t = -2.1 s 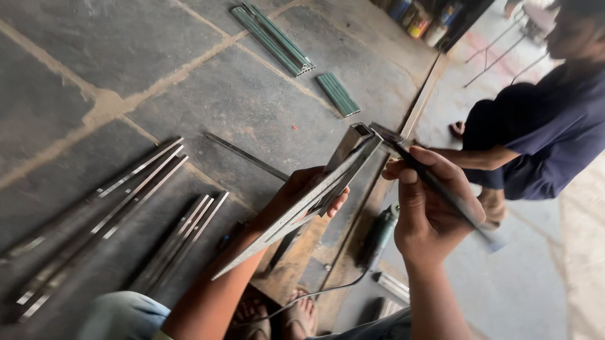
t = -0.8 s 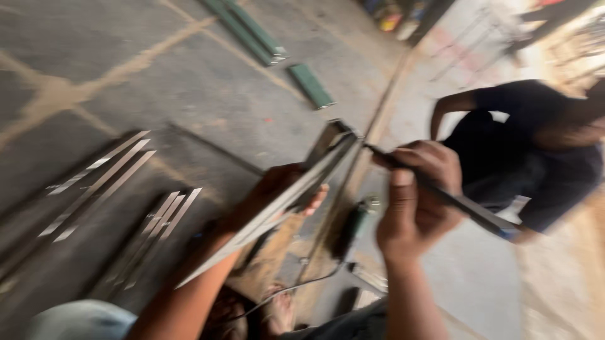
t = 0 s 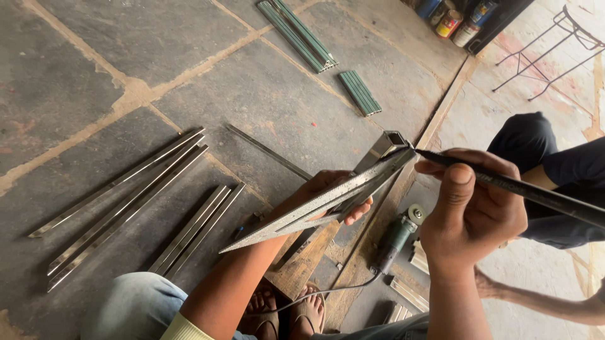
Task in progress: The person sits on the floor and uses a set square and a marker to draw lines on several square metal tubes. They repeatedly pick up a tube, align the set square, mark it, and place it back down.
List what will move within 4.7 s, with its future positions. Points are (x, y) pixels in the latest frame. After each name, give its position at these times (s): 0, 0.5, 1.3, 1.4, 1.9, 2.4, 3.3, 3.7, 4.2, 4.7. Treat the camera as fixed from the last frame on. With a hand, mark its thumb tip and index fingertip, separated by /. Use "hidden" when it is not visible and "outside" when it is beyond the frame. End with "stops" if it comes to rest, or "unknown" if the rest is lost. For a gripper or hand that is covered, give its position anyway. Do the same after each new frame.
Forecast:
metal triangular set square: (331, 198) (332, 200) (331, 201) (331, 201) (321, 196) (310, 186) (448, 172) (447, 189) (447, 188) (459, 195)
black marker with blue end: (510, 185) (497, 199) (508, 196) (507, 198) (494, 192) (376, 197) hidden hidden hidden hidden
square steel tube: (336, 196) (336, 198) (335, 198) (336, 197) (337, 195) (323, 188) (213, 176) (187, 227) stops
square steel tube: (284, 161) (284, 161) (284, 161) (284, 161) (284, 161) (284, 161) (284, 161) (284, 161) (284, 161) (305, 142)
left hand: (345, 182)/(365, 199) (353, 182)/(374, 199) (353, 182)/(373, 198) (353, 181)/(374, 197) (349, 186)/(364, 196) (325, 167)/(339, 185) (233, 160)/(226, 161) (214, 219)/(202, 217) (288, 166)/(283, 161) (326, 163)/(324, 159)
right hand: (459, 167)/(459, 155) (432, 165)/(436, 161) (450, 158)/(454, 154) (450, 158)/(455, 154) (486, 164)/(479, 149) (344, 177)/(348, 166) (481, 204)/(481, 211) (486, 202)/(482, 207) (502, 201)/(494, 204) (515, 204)/(509, 202)

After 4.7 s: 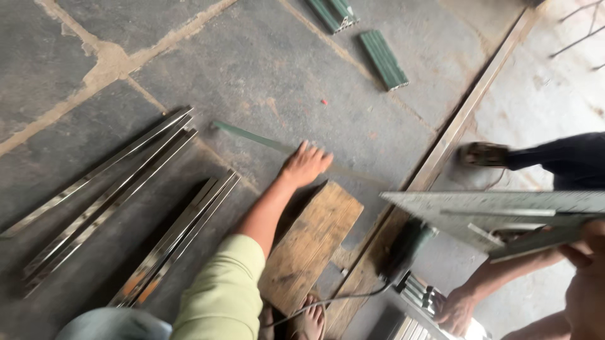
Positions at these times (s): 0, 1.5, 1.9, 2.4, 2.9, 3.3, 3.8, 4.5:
metal triangular set square: (501, 217) (434, 260) (374, 268) (338, 264) (334, 268) (333, 267) (330, 268) (332, 285)
black marker with blue end: hidden (570, 305) (488, 303) (444, 317) (438, 324) (446, 325) outside outside
square steel tube: (301, 154) (350, 277) (393, 325) outside outside outside outside outside
left hand: (332, 160)/(331, 154) (332, 215)/(346, 218) (351, 245)/(380, 238) (349, 273)/(388, 259) (348, 263)/(377, 262) (352, 262)/(365, 276) (338, 230)/(357, 235) (358, 260)/(383, 270)
right hand: (581, 243)/(571, 238) (509, 252)/(516, 242) (435, 258)/(450, 237) (401, 271)/(418, 248) (396, 278)/(411, 257) (398, 274)/(417, 257) (399, 300)/(403, 279) (412, 293)/(427, 262)

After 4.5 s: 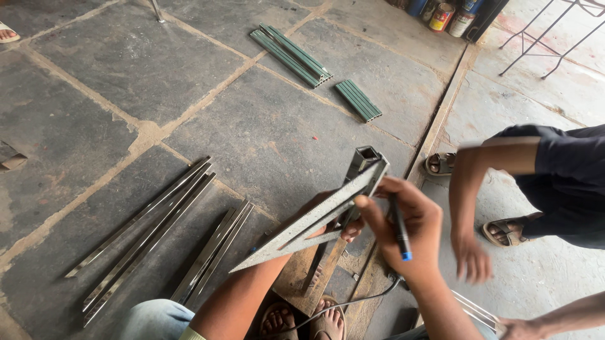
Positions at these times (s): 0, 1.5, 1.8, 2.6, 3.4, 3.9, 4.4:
metal triangular set square: (323, 219) (337, 233) (337, 233) (341, 232) (341, 232) (329, 221) (339, 217)
black marker with blue end: (399, 227) (463, 234) (470, 233) (461, 234) (478, 224) (435, 221) (422, 218)
left hand: (338, 203)/(360, 216) (353, 208)/(379, 218) (354, 208)/(379, 218) (355, 207)/(380, 217) (357, 207)/(381, 218) (345, 210)/(370, 220) (346, 212)/(369, 213)
right hand: (363, 200)/(372, 186) (424, 196)/(430, 186) (426, 194)/(432, 187) (415, 195)/(423, 190) (431, 184)/(440, 182) (392, 190)/(393, 170) (380, 199)/(381, 189)

